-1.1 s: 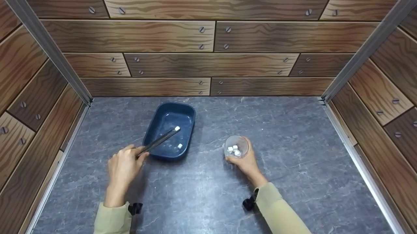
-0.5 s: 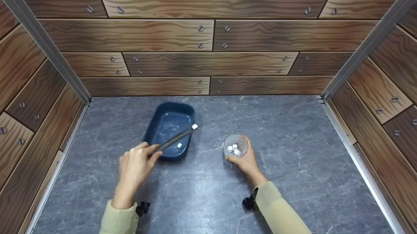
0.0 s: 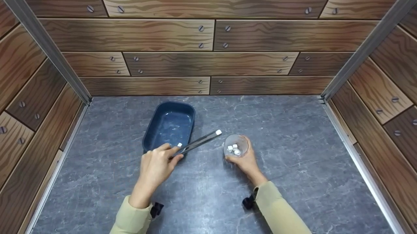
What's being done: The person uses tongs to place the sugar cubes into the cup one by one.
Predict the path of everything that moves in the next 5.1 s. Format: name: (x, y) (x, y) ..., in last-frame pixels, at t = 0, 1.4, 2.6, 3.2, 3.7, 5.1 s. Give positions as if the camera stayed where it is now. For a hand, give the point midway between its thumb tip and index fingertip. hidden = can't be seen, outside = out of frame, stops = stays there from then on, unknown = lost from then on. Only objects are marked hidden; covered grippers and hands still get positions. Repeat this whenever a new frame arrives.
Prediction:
dark metal tongs: (195, 144) (177, 141) (160, 150) (163, 151) (163, 151) (162, 146)
left hand: (190, 154) (173, 150) (157, 159) (160, 161) (160, 159) (159, 156)

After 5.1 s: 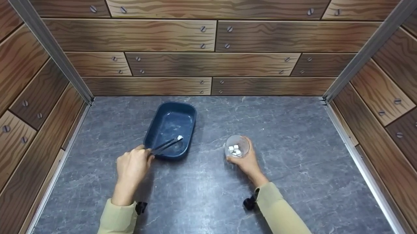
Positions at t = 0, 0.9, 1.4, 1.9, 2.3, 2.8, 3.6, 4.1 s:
dark metal tongs: (163, 146) (160, 140) (172, 138) (199, 142) (211, 149) (201, 146) (186, 165) (186, 173)
white sugar cube: (180, 138) (177, 126) (193, 121) (223, 129) (236, 139) hidden hidden hidden
left hand: (160, 156) (156, 152) (168, 149) (191, 154) (204, 159) (197, 156) (182, 170) (181, 177)

